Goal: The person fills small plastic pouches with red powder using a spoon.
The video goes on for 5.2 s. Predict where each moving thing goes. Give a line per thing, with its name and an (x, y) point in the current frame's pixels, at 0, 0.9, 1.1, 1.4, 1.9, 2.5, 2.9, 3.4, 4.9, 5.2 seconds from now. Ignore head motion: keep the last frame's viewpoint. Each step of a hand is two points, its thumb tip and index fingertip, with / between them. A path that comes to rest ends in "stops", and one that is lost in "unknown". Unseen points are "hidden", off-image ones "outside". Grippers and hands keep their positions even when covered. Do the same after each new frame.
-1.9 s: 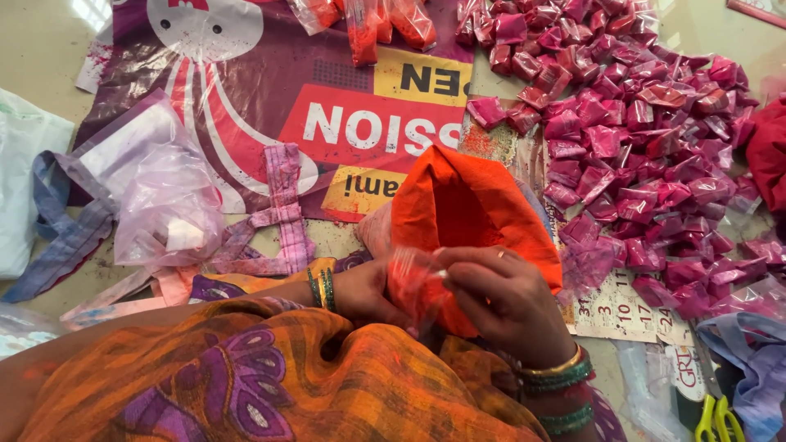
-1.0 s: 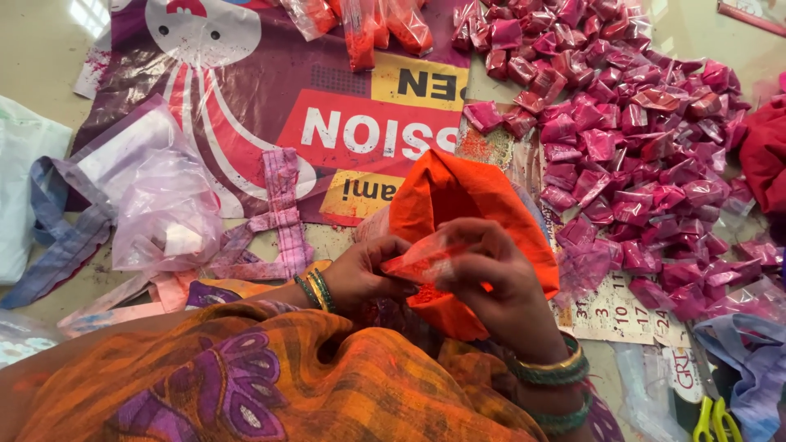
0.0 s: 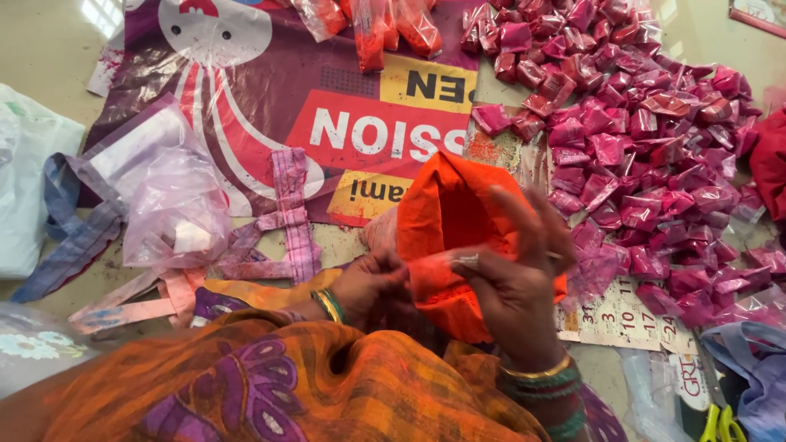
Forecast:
small clear plastic pouch: (440, 273) (429, 272) (433, 265) (434, 272) (436, 275) (435, 276) (395, 231) (391, 216) (411, 245) (406, 238)
small metal spoon: hidden hidden hidden hidden hidden hidden hidden hidden (469, 243) (519, 258)
left hand: (407, 275)/(407, 274) (403, 269)/(415, 281) (400, 246)/(423, 264) (414, 340)/(442, 282) (420, 321)/(444, 290) (417, 326)/(451, 307) (368, 218)/(424, 239) (395, 244)/(410, 226) (407, 284)/(416, 246) (404, 279)/(415, 236)
right hand: (460, 267)/(453, 253) (465, 289)/(461, 280) (452, 291)/(453, 285) (445, 299)/(445, 295) (466, 293)/(472, 291) (482, 285)/(446, 244) (488, 271)/(495, 257) (496, 239)/(505, 247) (510, 251)/(516, 257) (540, 265)/(549, 270)

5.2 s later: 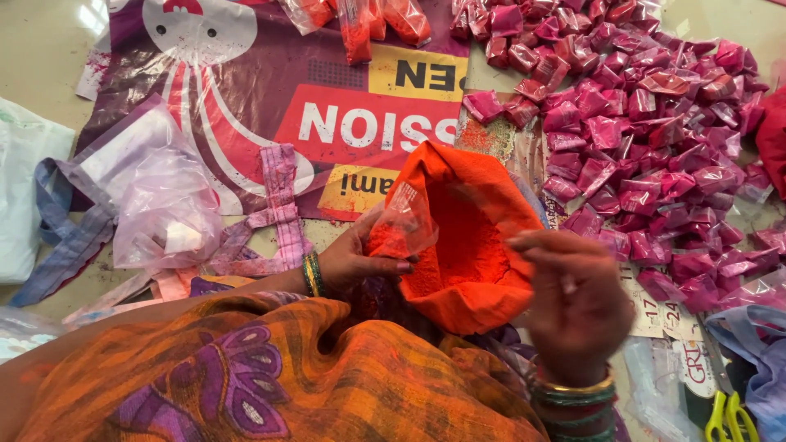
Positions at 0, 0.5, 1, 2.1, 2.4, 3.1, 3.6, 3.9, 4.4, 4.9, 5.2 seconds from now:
small clear plastic pouch: (400, 228) (417, 263) (417, 300) (388, 51) stops
small clear plastic pouch: hidden hidden hidden hidden hidden hidden hidden hidden (379, 208) (413, 262) (410, 271)
small metal spoon: (512, 244) hidden hidden (480, 256) hidden hidden hidden hidden hidden hidden hidden
left hand: (402, 270)/(412, 227) (398, 269)/(435, 265) (418, 305)/(421, 291) (352, 35)/outside (292, 135)/(273, 140) (230, 253)/(227, 236) (219, 235)/(214, 228) (214, 226)/(207, 220) (352, 210)/(356, 214) (402, 259)/(398, 269) (405, 263)/(407, 262)
right hand: (533, 250)/(543, 255) (429, 296)/(443, 241) (429, 312)/(429, 304) (509, 273)/(505, 257) (497, 262)/(494, 245) (498, 239)/(494, 225) (493, 242)/(489, 227) (502, 235)/(499, 220) (501, 241)/(499, 226) (425, 281)/(427, 235) (429, 281)/(408, 255)

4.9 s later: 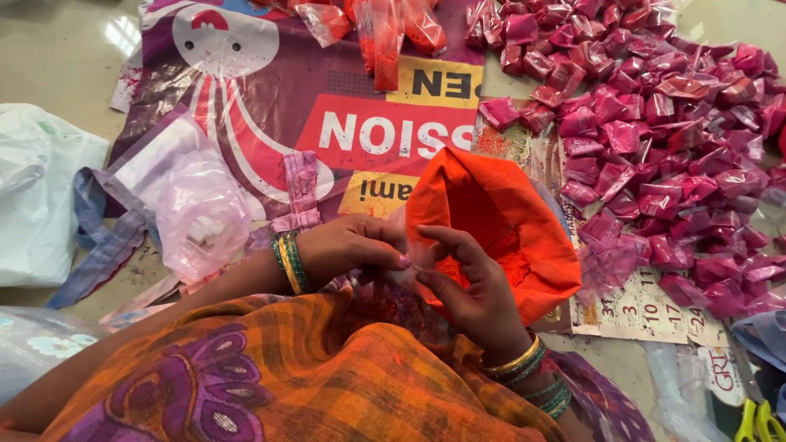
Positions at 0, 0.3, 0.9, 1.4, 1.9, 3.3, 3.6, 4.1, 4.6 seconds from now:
small clear plastic pouch: (411, 260) (408, 270) (398, 291) (424, 272) (403, 277) (410, 276) (410, 271) (406, 275) (405, 257)
left hand: (400, 258)/(397, 268) (403, 261)/(406, 261) (411, 269)/(395, 262) (422, 311)/(438, 244) (417, 308)/(435, 236) (413, 319)/(411, 239) (410, 312)/(409, 235) (409, 315)/(405, 239) (409, 297)/(405, 225)
right hand: (424, 279)/(425, 233) (427, 279)/(404, 253) (404, 325)/(413, 306) (412, 331)/(419, 308) (437, 322)/(407, 283) (478, 238)/(475, 242) (487, 238)/(480, 235) (482, 234)/(480, 228) (490, 233)/(485, 222)

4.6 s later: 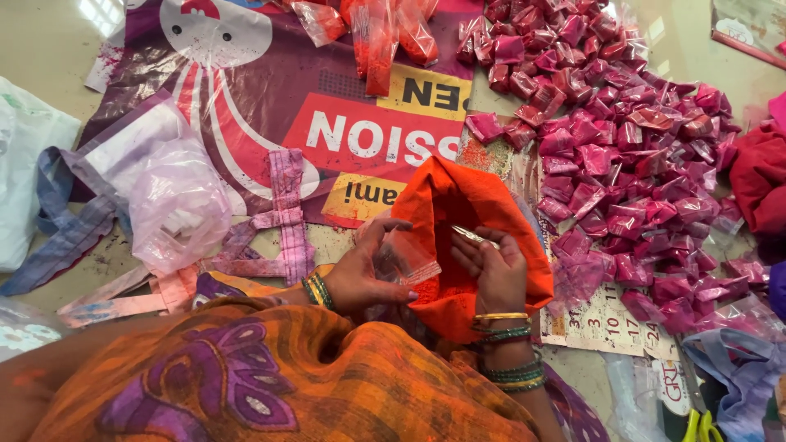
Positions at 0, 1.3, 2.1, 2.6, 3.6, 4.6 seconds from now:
small clear plastic pouch: (407, 259) (408, 243) (403, 254) (399, 250) (415, 243) (399, 257)
small metal spoon: (470, 236) (444, 250) (477, 256) (492, 242) (439, 258) (499, 252)
left hand: (408, 297)/(407, 228) (406, 278)/(415, 210) (400, 290)/(412, 227) (400, 287)/(408, 221) (408, 281)/(424, 208) (397, 292)/(409, 225)
right hand: (485, 242)/(481, 231) (478, 273)/(464, 252) (479, 248)/(481, 250) (501, 245)/(501, 238) (482, 278)/(462, 260) (492, 245)/(490, 239)

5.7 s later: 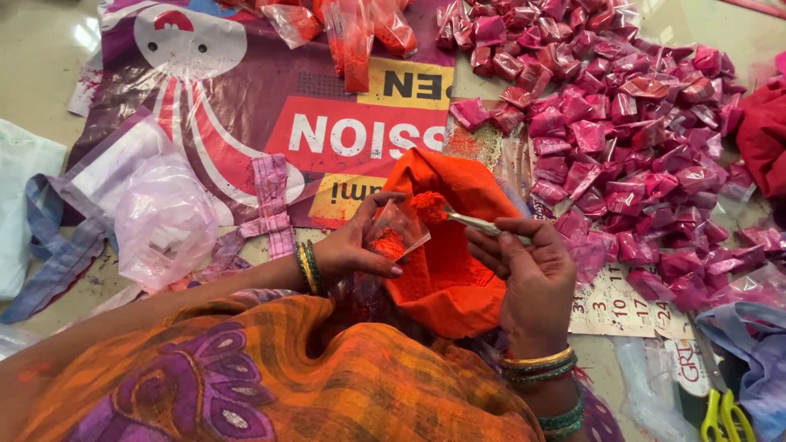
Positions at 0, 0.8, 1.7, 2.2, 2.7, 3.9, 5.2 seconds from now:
small clear plastic pouch: (395, 233) (380, 228) (394, 229) (403, 229) (397, 225) (437, 253) (414, 283)
small metal spoon: (469, 221) (475, 229) (484, 214) (427, 244) hidden hidden hidden
left hand: (393, 270)/(402, 196) (379, 262)/(384, 189) (390, 268)/(402, 192) (399, 270)/(413, 189) (399, 268)/(399, 181) (387, 259)/(388, 258) (403, 320)/(428, 283)
right hand: (511, 232)/(505, 224) (486, 227)/(487, 224) (525, 225)/(523, 219) (454, 268)/(441, 249) (508, 248)/(501, 236) (479, 268)/(474, 256) (448, 275)/(427, 275)

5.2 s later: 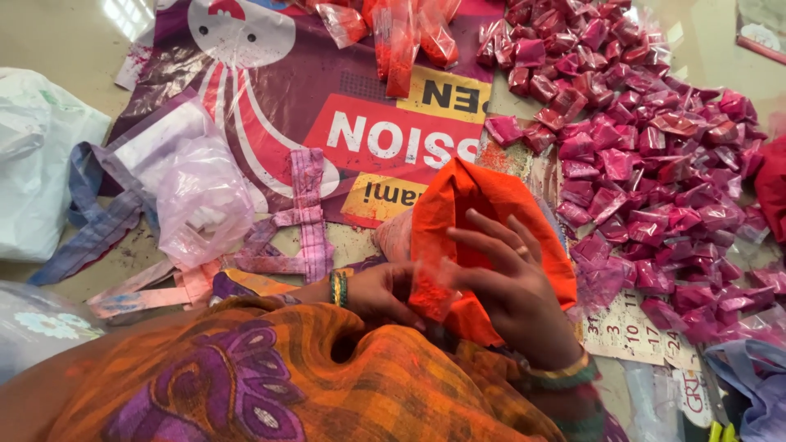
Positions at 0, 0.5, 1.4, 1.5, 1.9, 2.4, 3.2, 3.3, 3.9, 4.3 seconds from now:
small clear plastic pouch: (434, 289) (440, 263) (419, 272) (410, 265) (415, 262) (405, 253) (413, 267) (413, 267) (414, 267) (414, 259)
small metal spoon: hidden hidden hidden (504, 269) (503, 272) (503, 265) (503, 254) (508, 251) (486, 259) hidden
left hand: (417, 325)/(445, 290) (420, 302)/(447, 264) (420, 279)/(425, 269) (407, 270)/(420, 255) (417, 320)/(428, 267) (413, 302)/(415, 250) (412, 305)/(417, 261) (411, 301)/(414, 259) stops
right hand: (471, 284)/(451, 282) (482, 270)/(476, 262) (485, 254)/(479, 234) (519, 241)/(523, 230) (513, 274)/(520, 254) (523, 251)/(533, 246) (543, 258)/(536, 255) (554, 258)/(547, 255) (549, 268)/(536, 259) (480, 309)/(449, 275)

